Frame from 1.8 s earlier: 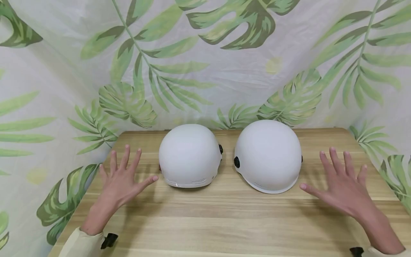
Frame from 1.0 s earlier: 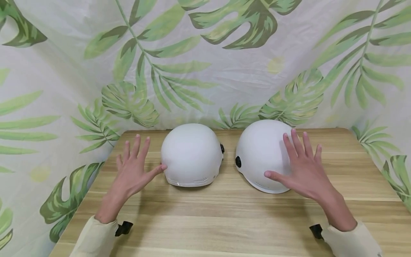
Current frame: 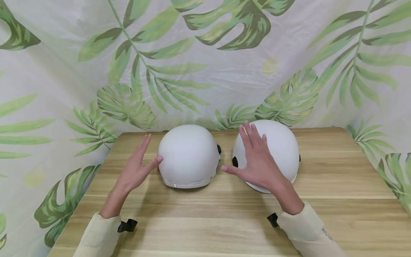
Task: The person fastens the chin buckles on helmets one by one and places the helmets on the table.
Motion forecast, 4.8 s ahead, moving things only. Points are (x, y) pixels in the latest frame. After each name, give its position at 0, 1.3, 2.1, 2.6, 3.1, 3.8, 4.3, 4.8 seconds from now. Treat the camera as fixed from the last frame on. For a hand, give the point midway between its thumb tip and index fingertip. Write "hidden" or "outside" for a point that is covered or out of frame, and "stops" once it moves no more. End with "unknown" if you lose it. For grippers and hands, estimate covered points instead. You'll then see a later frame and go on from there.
white helmet with black chin strap: (188, 156) (188, 156) (188, 155) (183, 154) (178, 150) (178, 148) stops
right hand: (224, 146) (203, 147) (203, 147) (199, 148) stops

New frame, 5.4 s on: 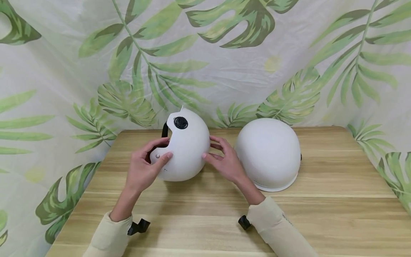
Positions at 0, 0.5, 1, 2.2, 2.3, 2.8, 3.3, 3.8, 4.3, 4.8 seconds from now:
white helmet with black chin strap: (183, 146) (189, 145) (193, 144) (190, 144) (189, 145) (187, 146) (188, 150) (187, 152) (185, 151) (183, 150)
left hand: (163, 147) (157, 143) (160, 145) (154, 148) (153, 148) (150, 147) (150, 149) (146, 146) (145, 144) (142, 144)
right hand: (198, 145) (203, 140) (208, 137) (212, 136) (213, 136) (210, 142) (213, 149) (212, 152) (210, 152) (209, 143)

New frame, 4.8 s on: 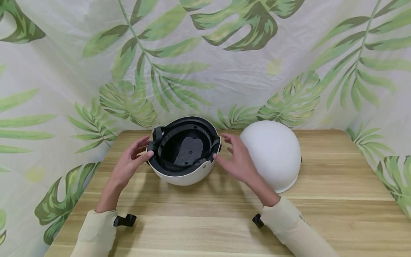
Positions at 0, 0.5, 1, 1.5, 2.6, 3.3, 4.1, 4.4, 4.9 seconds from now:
right hand: (210, 144) (192, 132) (193, 146) (195, 149) (191, 165) (190, 166) (192, 161) (193, 164) (197, 155)

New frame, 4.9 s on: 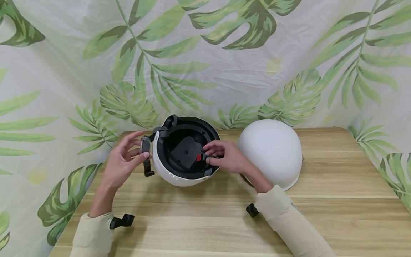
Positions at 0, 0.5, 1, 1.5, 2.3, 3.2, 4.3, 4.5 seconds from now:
left hand: (141, 143) (133, 140) (134, 139) (137, 141) (142, 147) (139, 142) (164, 147) (170, 148)
right hand: (198, 155) (196, 152) (193, 153) (192, 155) (192, 153) (196, 150) (202, 147) (201, 148)

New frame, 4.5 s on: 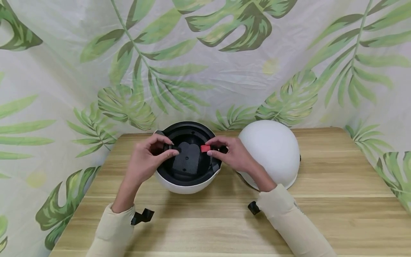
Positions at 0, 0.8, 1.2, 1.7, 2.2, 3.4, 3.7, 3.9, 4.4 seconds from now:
white helmet with black chin strap: (186, 157) (190, 159) (192, 160) (195, 159) stops
left hand: (168, 149) (173, 150) (180, 151) (183, 149) stops

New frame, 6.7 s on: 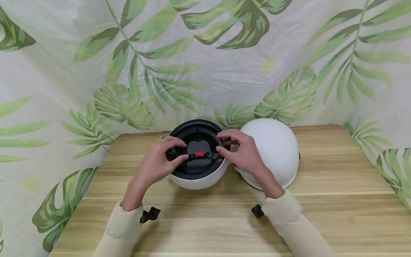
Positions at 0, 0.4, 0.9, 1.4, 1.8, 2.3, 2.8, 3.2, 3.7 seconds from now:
white helmet with black chin strap: (198, 154) (198, 155) (194, 155) (190, 155) (183, 155) (184, 155) (176, 158) stops
left hand: (180, 152) (170, 149) (162, 144) (153, 140) (144, 139) (145, 140) (146, 136) (149, 139) (151, 142)
right hand: (210, 143) (217, 140) (217, 140) (214, 144) (209, 149) (205, 151) (196, 161) (196, 165) (199, 167)

